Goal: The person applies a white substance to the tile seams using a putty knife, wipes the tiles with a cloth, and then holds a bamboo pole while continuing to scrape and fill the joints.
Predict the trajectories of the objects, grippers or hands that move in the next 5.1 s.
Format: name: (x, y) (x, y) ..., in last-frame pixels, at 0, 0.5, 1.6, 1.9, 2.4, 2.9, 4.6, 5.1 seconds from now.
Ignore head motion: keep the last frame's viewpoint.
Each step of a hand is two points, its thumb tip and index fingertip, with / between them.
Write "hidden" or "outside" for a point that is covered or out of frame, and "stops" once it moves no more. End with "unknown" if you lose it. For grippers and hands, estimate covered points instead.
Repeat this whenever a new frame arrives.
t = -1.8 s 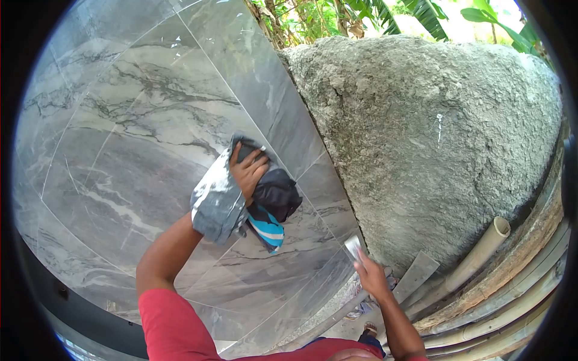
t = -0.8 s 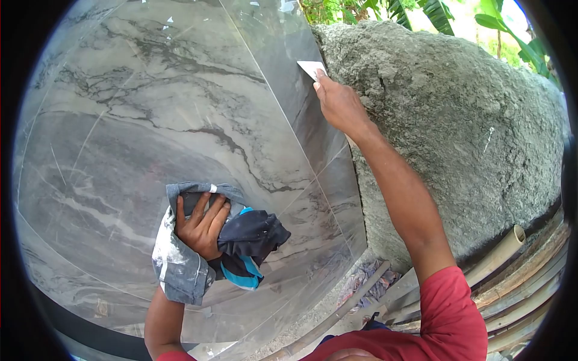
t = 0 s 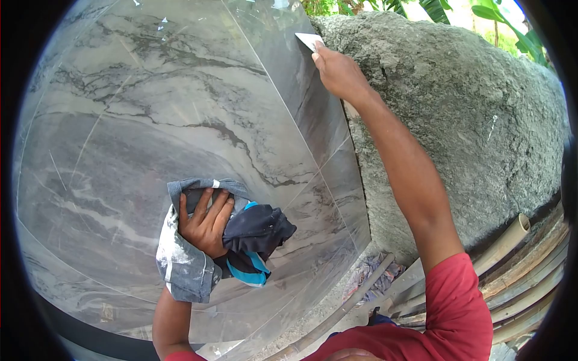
grey, black and blue cloth: (220, 238) (220, 239) (220, 237) (220, 236) (220, 235) (240, 36) (424, 119) (424, 119)
putty knife with wooden handle: (317, 48) (318, 68) (294, 19) outside (285, 17) (369, 262) hidden (363, 313)
left hand: (232, 227)/(228, 203) (229, 230)/(228, 202) (228, 227)/(228, 204) (231, 227)/(229, 204) (229, 224)/(226, 200) (240, 21)/outside unknown
right hand: (314, 58)/(316, 48) (322, 75)/(321, 64) (292, 31)/(293, 20) outside (285, 33)/(286, 22) (373, 271)/(372, 257) unknown

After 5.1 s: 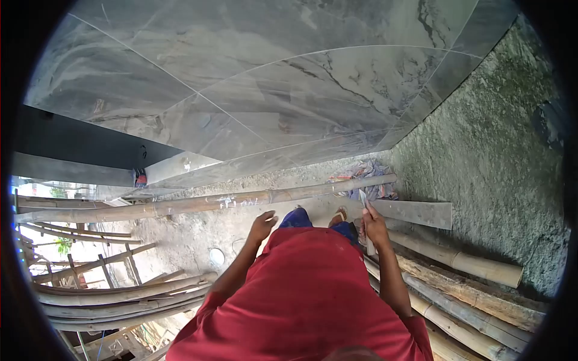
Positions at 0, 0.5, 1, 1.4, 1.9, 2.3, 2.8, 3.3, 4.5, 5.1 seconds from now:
putty knife with wooden handle: (366, 208) (341, 158) (271, 208) (305, 202) (252, 156) (256, 147) (252, 143) (251, 142) (247, 139) (254, 149)
left hand: (279, 217)/(275, 210) (230, 191)/(228, 178) (158, 132)/(130, 133) (192, 141)/(170, 141) (249, 150)/(257, 154) (252, 143)/(260, 145) (248, 140)/(255, 141) (247, 139)/(254, 140) (244, 138)/(251, 138) (251, 145)/(258, 146)
right hand: (364, 210)/(365, 200) (341, 152)/(345, 146) (271, 195)/(276, 190) (299, 200)/(310, 192) (251, 162)/(254, 160) (259, 147)/(261, 150) (254, 143)/(257, 143) (253, 143)/(256, 143) (248, 140)/(255, 142) (256, 147)/(260, 152)

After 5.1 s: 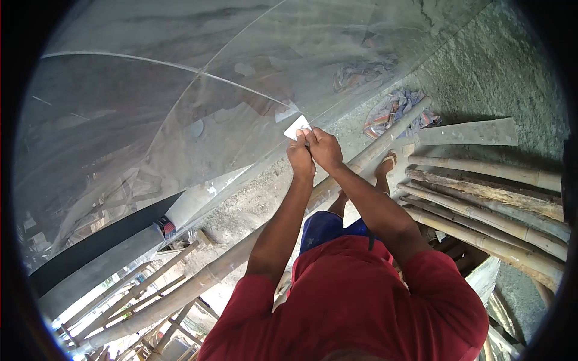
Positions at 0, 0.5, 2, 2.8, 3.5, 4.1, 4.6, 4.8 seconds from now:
putty knife with wooden handle: (301, 133) (296, 133) (299, 133) (294, 130) (287, 125) (286, 126) (276, 122) (278, 122)
left hand: (295, 130)/(303, 127) (291, 130)/(300, 126) (294, 131)/(301, 128) (288, 125)/(298, 129) (283, 125)/(293, 123) (279, 125)/(288, 119) (271, 121)/(280, 116) (272, 122)/(282, 117)
right hand: (305, 130)/(310, 132) (301, 131)/(305, 128) (302, 132)/(306, 132) (298, 128)/(301, 131) (295, 126)/(300, 130) (290, 126)/(297, 131) (282, 120)/(290, 124) (284, 122)/(291, 124)

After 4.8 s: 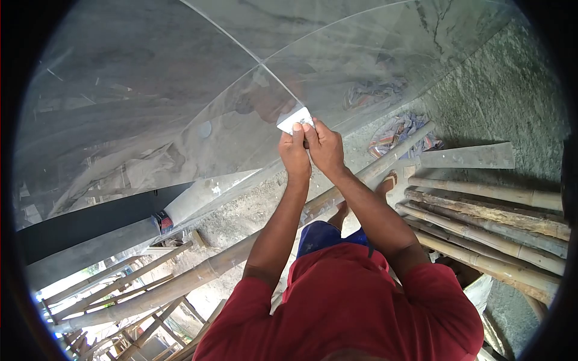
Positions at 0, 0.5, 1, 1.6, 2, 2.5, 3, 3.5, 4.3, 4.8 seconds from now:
putty knife with wooden handle: (299, 126) (297, 120) (298, 120) (301, 124) (312, 128) (315, 133) (310, 126) (310, 128) (318, 143) (308, 128)
left hand: (295, 125)/(303, 122) (294, 121)/(302, 116) (292, 118)/(301, 114) (296, 121)/(304, 116) (306, 125)/(314, 123) (310, 128)/(316, 125) (305, 123)/(313, 120) (304, 123)/(311, 120) (312, 136)/(319, 137) (303, 125)/(311, 122)
right hand: (305, 126)/(310, 130) (304, 120)/(308, 127) (304, 119)/(310, 127) (308, 120)/(315, 129) (315, 127)/(317, 128) (318, 130)/(322, 130) (315, 127)/(318, 126) (314, 127)/(317, 125) (320, 138)/(323, 139) (313, 129)/(317, 130)

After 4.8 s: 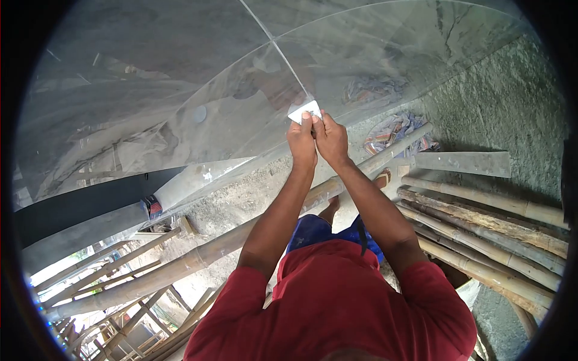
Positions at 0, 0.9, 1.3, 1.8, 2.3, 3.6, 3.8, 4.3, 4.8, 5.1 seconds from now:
putty knife with wooden handle: (308, 117) (317, 132) (314, 128) (308, 126) (344, 161) (351, 117) (343, 111) (342, 101) stops
left hand: (304, 114)/(312, 111) (311, 125)/(317, 124) (306, 122)/(313, 121) (304, 121)/(311, 120) (323, 142)/(318, 144) (317, 122)/(332, 109) (326, 107)/(339, 99) (322, 98)/(330, 90) (319, 97)/(329, 90) (315, 98)/(326, 89)
right hand: (314, 119)/(317, 120) (320, 129)/(322, 129) (316, 127)/(319, 123) (315, 127)/(319, 123) (342, 153)/(341, 162) (341, 114)/(347, 115) (336, 111)/(346, 111) (332, 102)/(347, 97) (327, 102)/(344, 96) (327, 100)/(343, 95)

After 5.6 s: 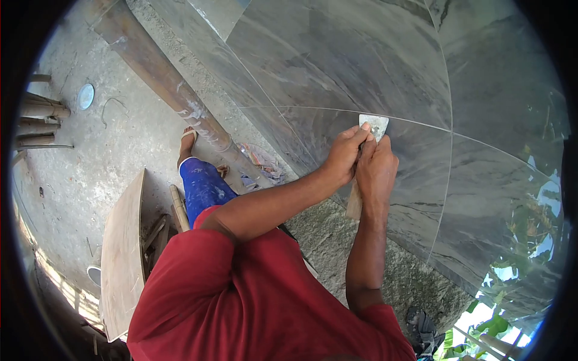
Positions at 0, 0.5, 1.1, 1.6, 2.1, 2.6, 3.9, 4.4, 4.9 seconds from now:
putty knife with wooden handle: (369, 143) (341, 137) (338, 135) (325, 134) (311, 125) (305, 124) (218, 218) (174, 211) (196, 178)
left hand: (364, 123)/(372, 133) (340, 121)/(345, 131) (334, 117)/(339, 126) (319, 118)/(330, 123) (305, 111)/(314, 118) (299, 110)/(308, 118) (141, 170)/(138, 170) (156, 107)/(169, 92) (168, 103)/(183, 72)
right hand: (369, 136)/(372, 148) (342, 132)/(345, 141) (335, 128)/(338, 137) (321, 131)/(322, 134) (304, 126)/(310, 126) (299, 126)/(306, 126) (208, 220)/(213, 221) (170, 216)/(171, 210) (189, 179)/(190, 172)

